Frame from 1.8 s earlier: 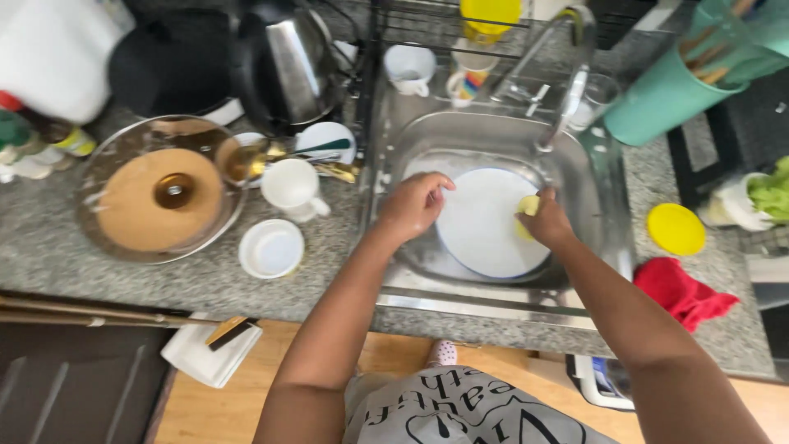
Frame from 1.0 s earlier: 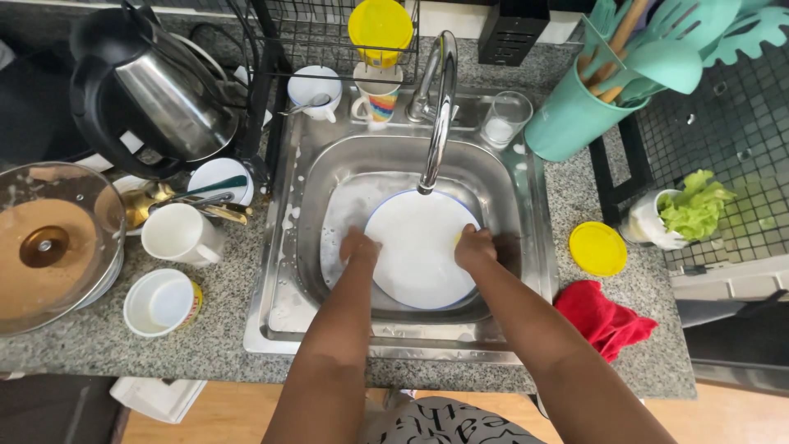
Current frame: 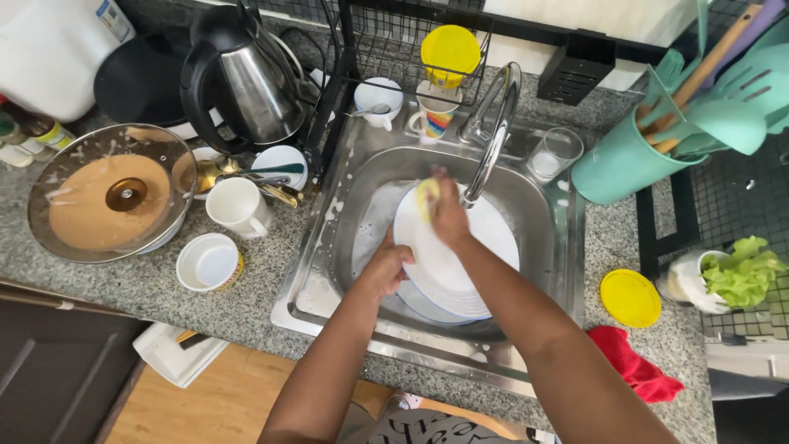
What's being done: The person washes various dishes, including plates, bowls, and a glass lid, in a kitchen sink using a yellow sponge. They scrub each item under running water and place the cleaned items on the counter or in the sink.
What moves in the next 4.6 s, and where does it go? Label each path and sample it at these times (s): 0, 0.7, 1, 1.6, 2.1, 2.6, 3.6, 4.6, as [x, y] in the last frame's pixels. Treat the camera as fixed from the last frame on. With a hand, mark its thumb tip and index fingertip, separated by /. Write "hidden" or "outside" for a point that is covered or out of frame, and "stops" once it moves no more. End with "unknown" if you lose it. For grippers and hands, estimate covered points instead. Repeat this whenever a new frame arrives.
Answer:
yellow sponge: [427, 197] [433, 240] [424, 266] [425, 224] [401, 240] [199, 277] [196, 254] [379, 259]
white plate with blue rim: [456, 249] [415, 230] [425, 238] [438, 261] [392, 268] [391, 259] [330, 292] [425, 265]
left hand: [411, 259]/[409, 220] [390, 249]/[370, 217] [386, 250]/[369, 228] [392, 276]/[382, 225] [368, 284]/[349, 238] [357, 269]/[366, 259] [295, 309]/[303, 263] [383, 285]/[375, 237]
right hand: [431, 195]/[435, 170] [434, 246]/[443, 225] [440, 273]/[410, 251] [426, 241]/[409, 214] [397, 248]/[408, 214] [215, 283]/[197, 265] [219, 260]/[188, 252] [402, 271]/[392, 258]

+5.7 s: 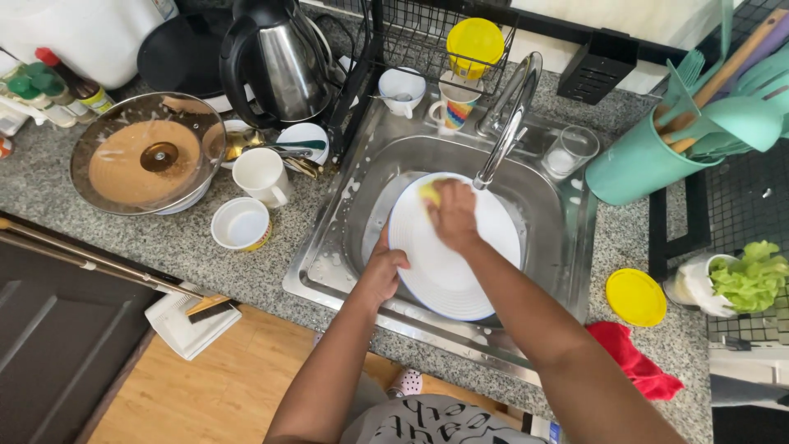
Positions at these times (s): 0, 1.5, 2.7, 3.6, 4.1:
yellow sponge: [429, 194] [396, 234] [494, 198] [502, 259] [451, 221]
white plate with blue rim: [454, 247] [426, 216] [433, 224] [438, 232] [441, 219]
left hand: [405, 264]/[400, 212] [381, 244]/[376, 205] [386, 240]/[382, 200] [376, 204]/[390, 205] [394, 209]/[412, 205]
right hand: [427, 202]/[434, 184] [410, 252]/[392, 231] [483, 195]/[498, 195] [499, 257]/[492, 238] [441, 230]/[454, 199]

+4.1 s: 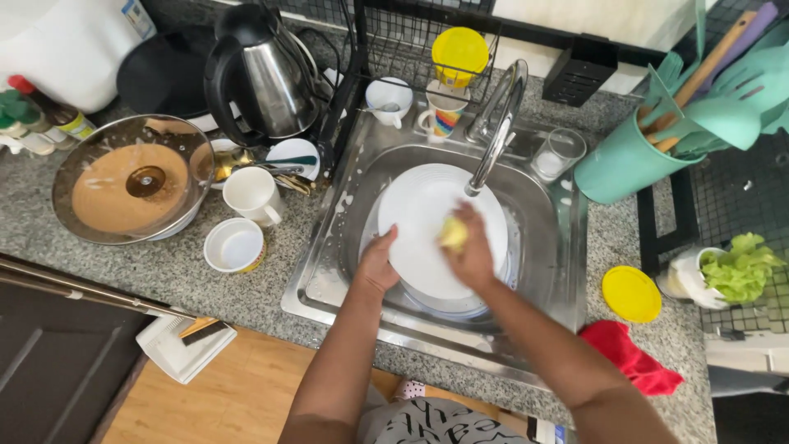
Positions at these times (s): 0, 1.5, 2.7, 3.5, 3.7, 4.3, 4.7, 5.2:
yellow sponge: [452, 233] [436, 232] [578, 232] [448, 277] [413, 235] [226, 119] [194, 134] [184, 146]
white plate with blue rim: [441, 231] [410, 212] [536, 244] [413, 235] [353, 237] [149, 166] [145, 166] [153, 169]
left hand: [394, 224]/[411, 218] [364, 218]/[379, 208] [488, 184]/[501, 208] [362, 255]/[353, 217] [296, 264]/[281, 207] [41, 183]/[34, 186] [56, 175]/[34, 178] [69, 178]/[49, 177]
right hand: [442, 242]/[454, 212] [429, 238]/[443, 209] [564, 243]/[570, 228] [443, 294]/[426, 275] [407, 249]/[396, 232] [217, 141]/[221, 116] [204, 147]/[202, 122] [197, 156]/[201, 130]

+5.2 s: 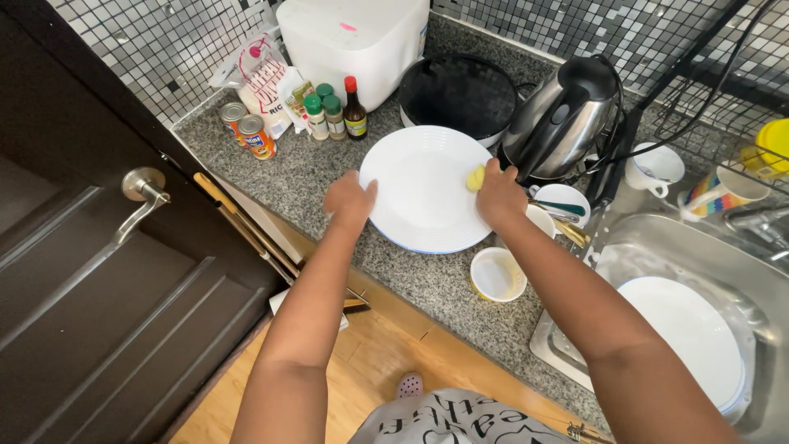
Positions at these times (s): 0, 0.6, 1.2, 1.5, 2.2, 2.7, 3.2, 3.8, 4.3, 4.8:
yellow sponge: [476, 179] [486, 169] [484, 170] [485, 179] [544, 261] [519, 307] [529, 313] [710, 300] [783, 358] outside
small white dish soap tub: [498, 275] [498, 275] [498, 275] [498, 275] [498, 275] [514, 308] [517, 304] [546, 296] [521, 298] [521, 298]
left hand: [376, 184]/[355, 177] [370, 186]/[373, 186] [371, 190]/[378, 190] [380, 195]/[380, 195] [475, 281]/[458, 268] [508, 315]/[507, 295] [518, 319]/[512, 289] [578, 307]/[554, 291] [612, 327]/[592, 297] [631, 314]/[623, 293]
right hand: [487, 191]/[496, 169] [483, 186]/[495, 158] [485, 185]/[493, 159] [493, 195]/[495, 166] [551, 256]/[539, 251] [531, 315]/[524, 303] [541, 322]/[525, 305] [740, 292]/[703, 281] outside/[780, 347] outside

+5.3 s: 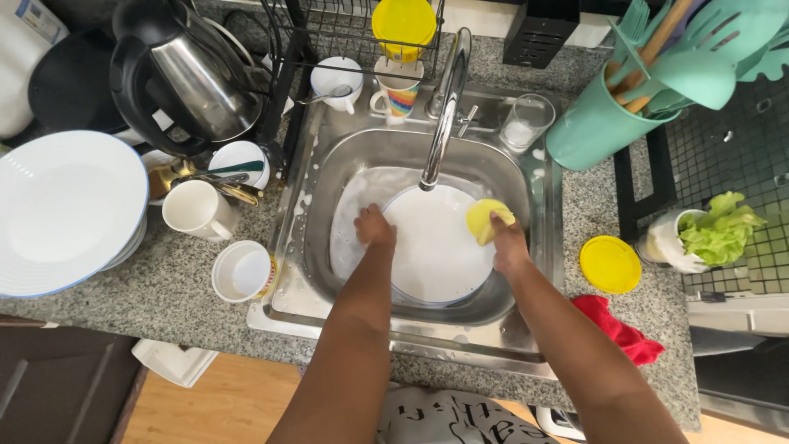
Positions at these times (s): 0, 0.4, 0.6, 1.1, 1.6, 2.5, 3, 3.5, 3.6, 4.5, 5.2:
yellow sponge: [488, 218] [481, 213] [484, 211] [499, 206] [390, 234] [335, 245] [337, 229] [369, 253] [364, 276] [412, 195] [356, 236]
white plate with blue rim: [438, 243] [434, 246] [437, 247] [451, 247] [428, 241] [401, 251] [408, 249] [382, 229] [382, 229] [405, 248] [421, 252]
left hand: [395, 228]/[373, 210] [387, 233]/[365, 223] [390, 239]/[370, 228] [410, 248]/[418, 237] [392, 269]/[374, 221] [358, 287]/[338, 240] [362, 287]/[340, 239] [355, 259]/[329, 230] [349, 255]/[327, 232] [360, 292]/[344, 241] [372, 283]/[356, 233]
right hand: [492, 213]/[494, 211] [486, 207]/[491, 205] [488, 208]/[493, 205] [510, 197]/[511, 195] [401, 247]/[410, 217] [361, 244]/[340, 219] [343, 243]/[324, 213] [377, 263]/[392, 231] [370, 285]/[361, 258] [411, 218]/[407, 182] [378, 252]/[356, 223]

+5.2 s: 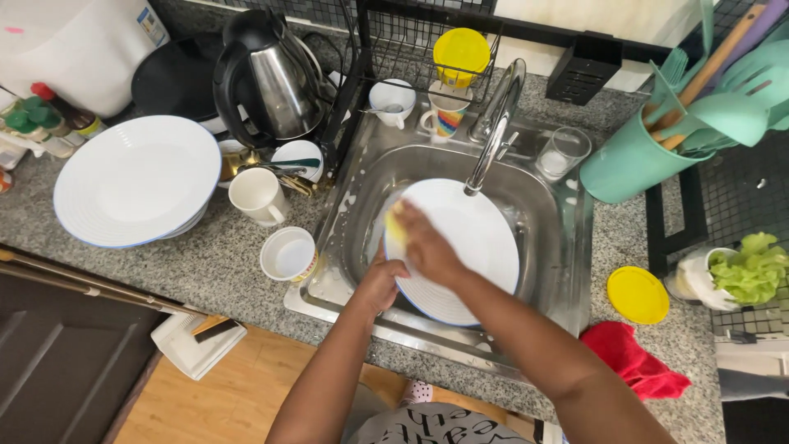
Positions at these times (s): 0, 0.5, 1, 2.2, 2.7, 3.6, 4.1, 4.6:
yellow sponge: [396, 226] [508, 211] [542, 221] [406, 203] [442, 175] [433, 223] [494, 209] [432, 210]
white plate with blue rim: [451, 252] [437, 236] [486, 241] [431, 246] [428, 245] [435, 223] [435, 230] [447, 230]
left hand: [405, 272]/[394, 227] [388, 245]/[385, 229] [432, 203]/[431, 225] [395, 251]/[401, 240] [392, 247]/[397, 234] [391, 226]/[399, 220] [386, 230]/[400, 223] [400, 232]/[414, 220]
right hand: [414, 244]/[398, 214] [491, 216]/[498, 213] [528, 232]/[534, 213] [412, 204]/[407, 198] [443, 176]/[445, 167] [432, 229]/[430, 200] [486, 207]/[500, 199] [433, 225]/[431, 196]

